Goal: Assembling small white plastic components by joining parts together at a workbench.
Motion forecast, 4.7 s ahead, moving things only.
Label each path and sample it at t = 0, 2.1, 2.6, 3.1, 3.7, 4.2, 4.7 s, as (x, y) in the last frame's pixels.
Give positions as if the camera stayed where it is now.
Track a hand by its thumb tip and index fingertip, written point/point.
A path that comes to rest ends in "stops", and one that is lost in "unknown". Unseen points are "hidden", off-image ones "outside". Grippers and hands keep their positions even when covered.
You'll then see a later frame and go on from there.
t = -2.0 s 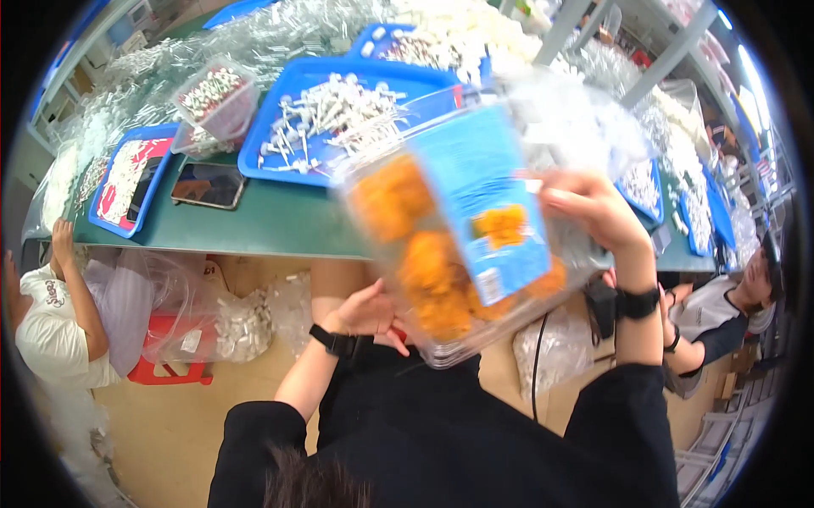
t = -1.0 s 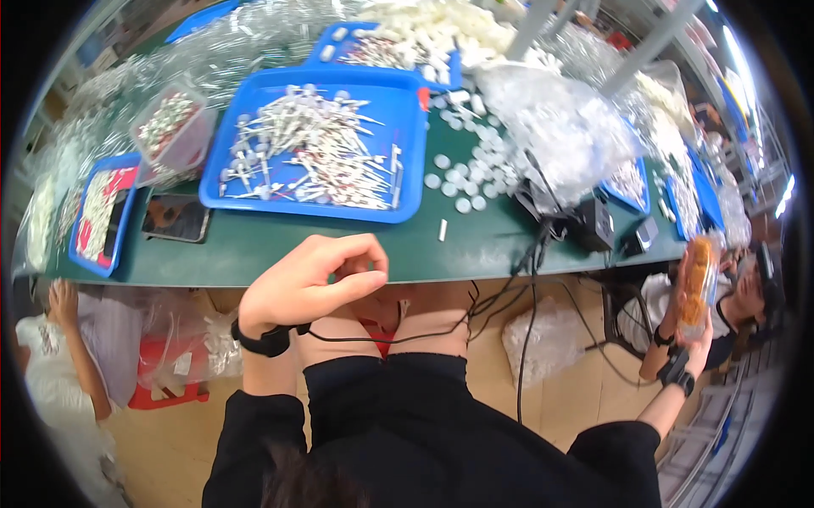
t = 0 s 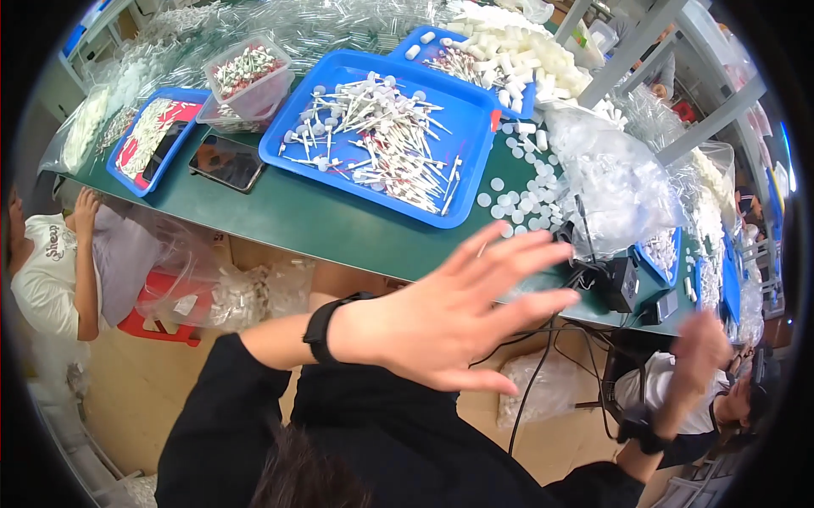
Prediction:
white stick with round cap attached: hidden (447, 127) (434, 123) (430, 108) hidden hidden hidden
left hand: (514, 368)/(555, 279) (426, 125)/(427, 104) (431, 134)/(434, 116) (415, 109)/(415, 97) (355, 77)/(349, 66) (398, 119)/(393, 116) (392, 113)/(385, 109)

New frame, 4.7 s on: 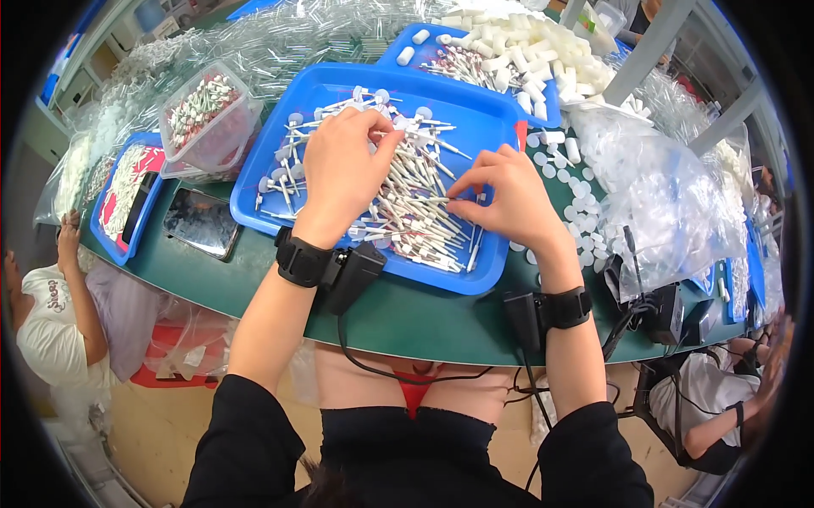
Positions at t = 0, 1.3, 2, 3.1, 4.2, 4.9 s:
white stick with thin wires: (435, 201) (455, 156) (475, 358) hidden (440, 194) hidden
round translucent cap: hidden hidden (549, 162) (474, 160) (500, 143) (502, 136)
left hand: (394, 136)/(384, 131) (433, 180)/(461, 137) (520, 322)/(553, 270) (456, 174)/(453, 179) (441, 181)/(463, 150) (440, 206)/(447, 195)
right hand: (462, 196)/(461, 188) (459, 162)/(463, 157) (544, 163)/(554, 163) (481, 174)/(474, 144) (501, 152)/(498, 133) (507, 144)/(503, 125)

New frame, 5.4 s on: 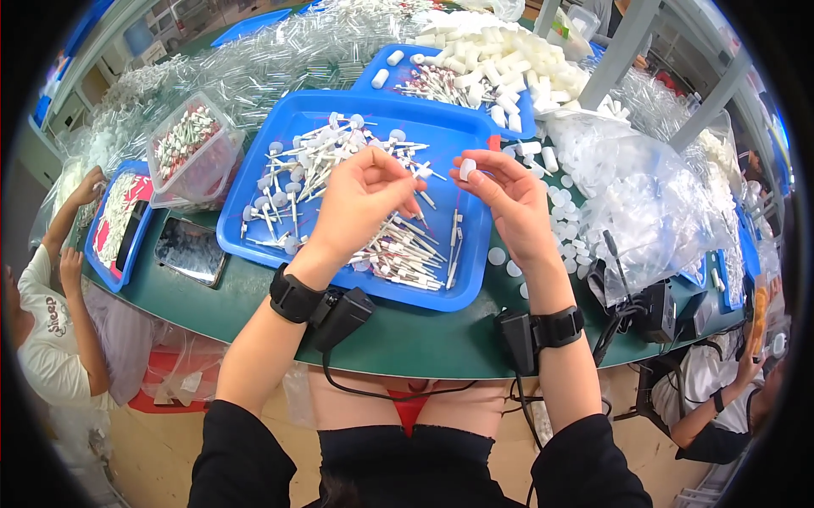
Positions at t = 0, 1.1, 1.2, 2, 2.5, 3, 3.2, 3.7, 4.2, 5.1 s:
round translucent cap: (467, 169) (446, 192) (446, 192) (452, 192) (447, 200) (445, 197) (419, 165) hidden hidden hidden
white stick with thin wires: (421, 192) hidden hidden (438, 196) (435, 202) (434, 199) (407, 164) hidden hidden hidden
white stick with thin wires: hidden hidden hidden hidden hidden hidden hidden (421, 234) (456, 151) (438, 208)
left hand: (410, 180)/(408, 169) (426, 201)/(430, 192) (428, 203)/(431, 194) (422, 201)/(427, 194) (419, 201)/(424, 200) (415, 202)/(430, 195) (405, 183)/(410, 175) (373, 158)/(372, 148) (399, 162)/(393, 162) (440, 199)/(437, 195)
right hand: (471, 177)/(462, 154) (455, 201)/(447, 174) (453, 205)/(444, 177) (456, 204)/(453, 182) (452, 212)/(449, 191) (449, 208)/(444, 185) (447, 196)/(448, 176) (435, 236)/(438, 234) (468, 176)/(469, 178) (494, 174)/(497, 158)

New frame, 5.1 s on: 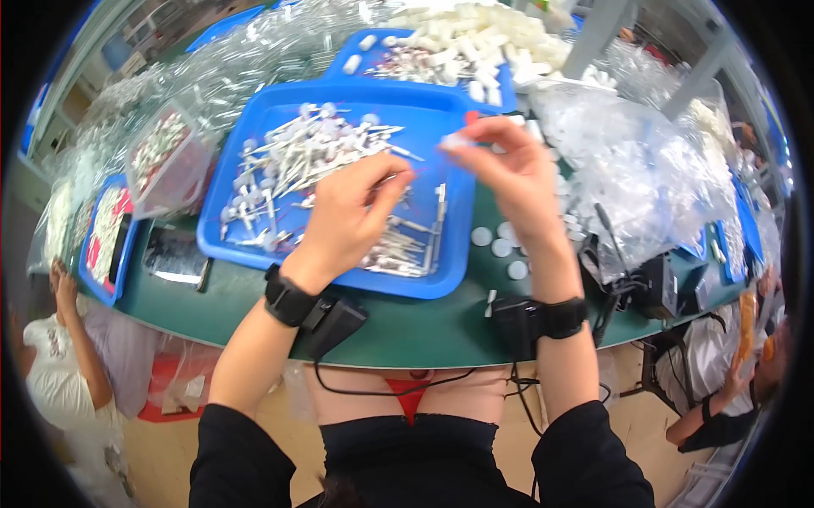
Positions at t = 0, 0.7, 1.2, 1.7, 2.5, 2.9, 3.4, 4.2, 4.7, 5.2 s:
white stick with thin wires: (404, 190) hidden hidden hidden hidden (391, 178) (401, 180) (399, 176) (400, 171) hidden
round translucent cap: (452, 142) (393, 159) (414, 163) (424, 168) (415, 180) (418, 172) (415, 178) (411, 174) (411, 169) hidden
left hand: (405, 181)/(403, 176) (353, 170)/(361, 169) (397, 178)/(400, 166) (403, 181)/(410, 169) (395, 191)/(399, 185) (397, 186)/(402, 166) (388, 187)/(391, 179) (377, 187)/(394, 172) (383, 178)/(392, 168) (333, 143)/(324, 113)
right hand: (459, 148)/(462, 132) (395, 182)/(395, 149) (416, 179)/(415, 150) (429, 183)/(425, 153) (418, 195)/(414, 168) (422, 188)/(418, 161) (423, 187)/(417, 169) (417, 186)/(413, 165) (414, 181)/(412, 161) (425, 205)/(428, 198)

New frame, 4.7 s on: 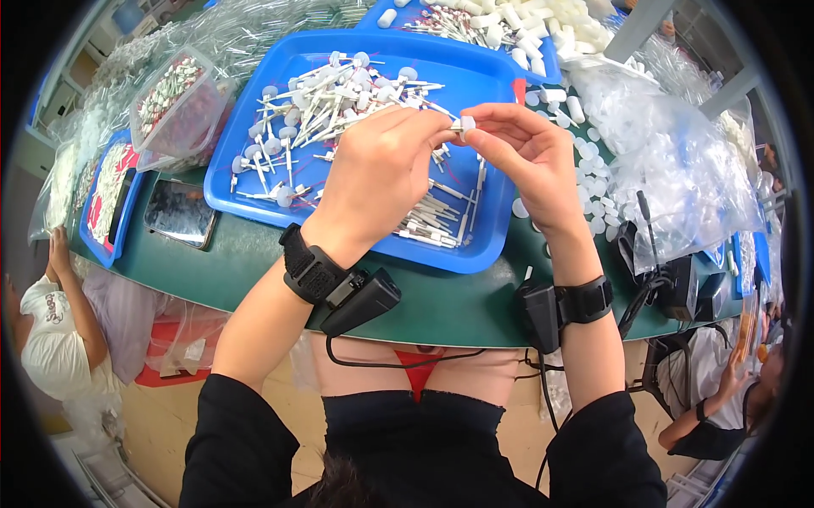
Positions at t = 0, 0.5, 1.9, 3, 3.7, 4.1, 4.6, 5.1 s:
white stick with thin wires: hidden (453, 161) (480, 393) hidden hidden (458, 116) (466, 131) (461, 124)
round translucent cap: hidden hidden hidden (490, 116) (485, 123) (476, 130) (478, 128) (472, 123)
left hand: (434, 132)/(446, 122) (379, 88)/(372, 55) (559, 324)/(590, 295) (473, 124)/(474, 139) (468, 128)/(466, 138) (458, 134)/(467, 101) (452, 135)/(462, 128) (446, 135)/(461, 127)
right hand: (470, 140)/(467, 118) (473, 168)/(477, 162) (557, 104)/(564, 89) (495, 128)/(488, 99) (489, 136)/(486, 107) (480, 140)/(478, 112) (483, 142)/(479, 117) (472, 140)/(473, 121)

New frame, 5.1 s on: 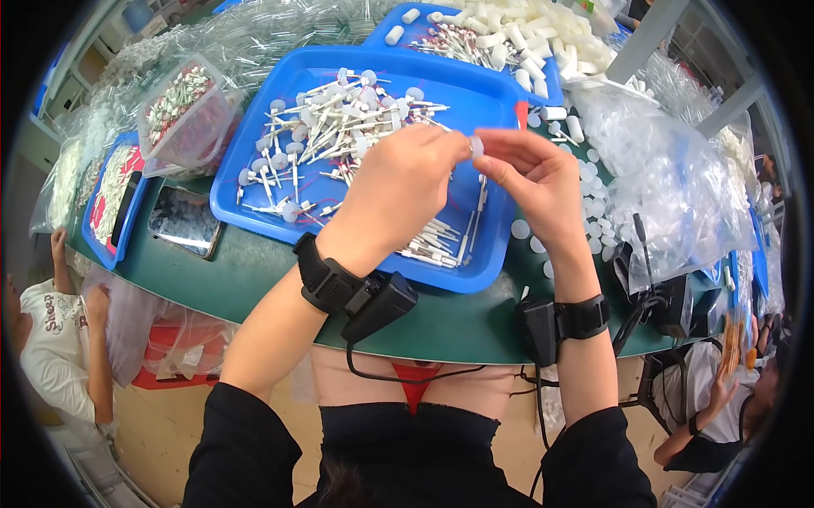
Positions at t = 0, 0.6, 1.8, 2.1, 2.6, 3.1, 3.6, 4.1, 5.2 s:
white stick with thin wires: hidden (470, 169) (463, 138) (455, 144) (463, 149) (469, 153) (467, 157) (469, 149) hidden
round translucent cap: hidden hidden (535, 129) (501, 134) (487, 149) (479, 154) (476, 160) (482, 150) hidden
left hand: (451, 159)/(465, 152) (403, 95)/(396, 75) (469, 146)/(479, 143) (476, 145)/(479, 140) (471, 153)/(476, 144) (458, 154)/(463, 150) (451, 158)/(459, 157) (447, 148)/(464, 138) (400, 96)/(393, 92)
right hand: (476, 164)/(477, 145) (479, 187)/(488, 181) (536, 143)/(542, 129) (510, 145)/(494, 122) (491, 162)/(482, 139) (485, 170)/(480, 143) (482, 172)/(476, 151) (488, 160)/(482, 139) (458, 217)/(465, 206)

